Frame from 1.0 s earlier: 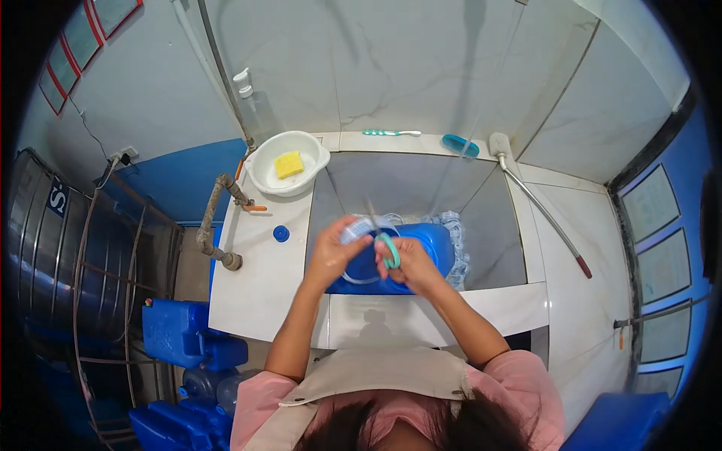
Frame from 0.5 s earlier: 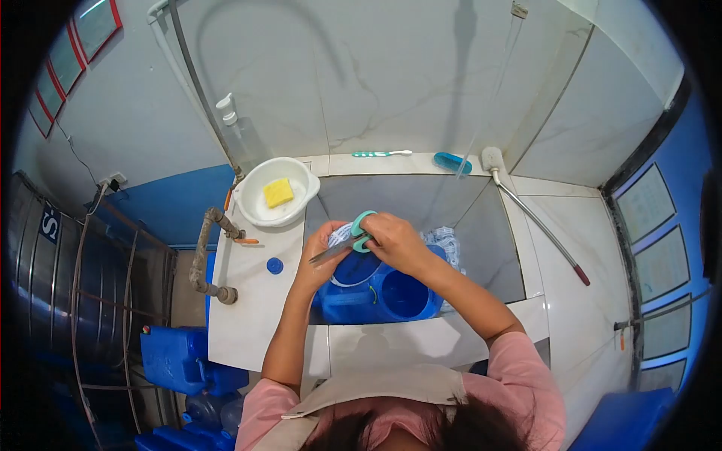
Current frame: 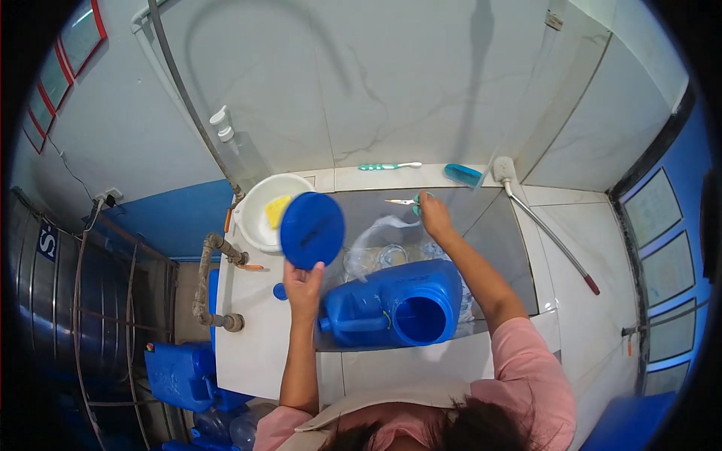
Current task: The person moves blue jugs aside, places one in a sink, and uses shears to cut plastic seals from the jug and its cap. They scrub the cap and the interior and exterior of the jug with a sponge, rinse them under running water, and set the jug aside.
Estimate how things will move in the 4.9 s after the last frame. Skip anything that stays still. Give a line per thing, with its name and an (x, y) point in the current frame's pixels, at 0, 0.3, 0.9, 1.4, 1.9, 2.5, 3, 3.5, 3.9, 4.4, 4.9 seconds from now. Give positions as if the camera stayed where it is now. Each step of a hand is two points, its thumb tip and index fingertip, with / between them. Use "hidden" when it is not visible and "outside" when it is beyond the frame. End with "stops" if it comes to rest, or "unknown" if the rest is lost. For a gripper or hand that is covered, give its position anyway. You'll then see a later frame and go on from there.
teal-handled scissors: (411, 203) (380, 185) (368, 178) stops
large round blue cap: (312, 230) (332, 247) (335, 268) (374, 247) (345, 260) (279, 296) (269, 300) stops
yellow sponge: (276, 211) (276, 211) (305, 231) (337, 253) (370, 243) (394, 295) (416, 257) (397, 223) (372, 210) (344, 196) (378, 259)
blue plastic water jug: (390, 304) (390, 304) (390, 304) (390, 304) (390, 304) (390, 304) (395, 283) (394, 277) (378, 286) (383, 277) (398, 264)
left hand: (327, 261)/(312, 245) (334, 267)/(323, 245) (331, 268)/(334, 259) (323, 247)/(353, 235) (310, 249)/(342, 238) (249, 289)/(262, 286) (382, 293)/(376, 279) (368, 273)/(357, 273) (344, 288)/(333, 291) (351, 284)/(340, 285) (372, 251)/(360, 260)
right hand: (422, 202)/(425, 195) (387, 189)/(391, 180) (270, 227)/(274, 215) (347, 258)/(335, 244) (358, 260)/(365, 238) (399, 303)/(397, 302) (415, 273)/(414, 263) (401, 225)/(399, 215) (287, 216)/(283, 208) (345, 194)/(345, 187) (383, 280)/(380, 275)

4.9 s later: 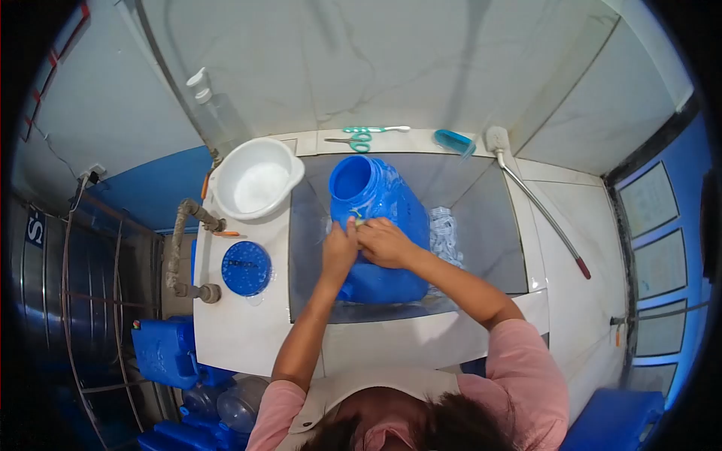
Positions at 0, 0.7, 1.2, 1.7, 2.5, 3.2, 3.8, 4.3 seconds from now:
yellow sponge: (360, 224) (389, 274) (400, 256) (410, 204) (406, 180) (412, 239) (406, 226) (430, 226)
blue plastic water jug: (381, 231) (366, 242) (366, 241) (392, 243) (392, 246) (377, 242) (383, 238) (397, 239)
left hand: (353, 216)/(340, 226) (316, 221)/(312, 241) (317, 218)/(315, 236) (371, 221)/(366, 220) (387, 214)/(374, 203) (344, 206)/(337, 205) (349, 198)/(335, 190) (369, 199)/(354, 190)
right hand: (364, 248)/(361, 242) (386, 272)/(384, 268) (387, 264)/(397, 246) (414, 198)/(406, 210) (413, 185)/(412, 178) (405, 243)/(414, 233) (398, 239)/(403, 220) (429, 237)/(425, 213)

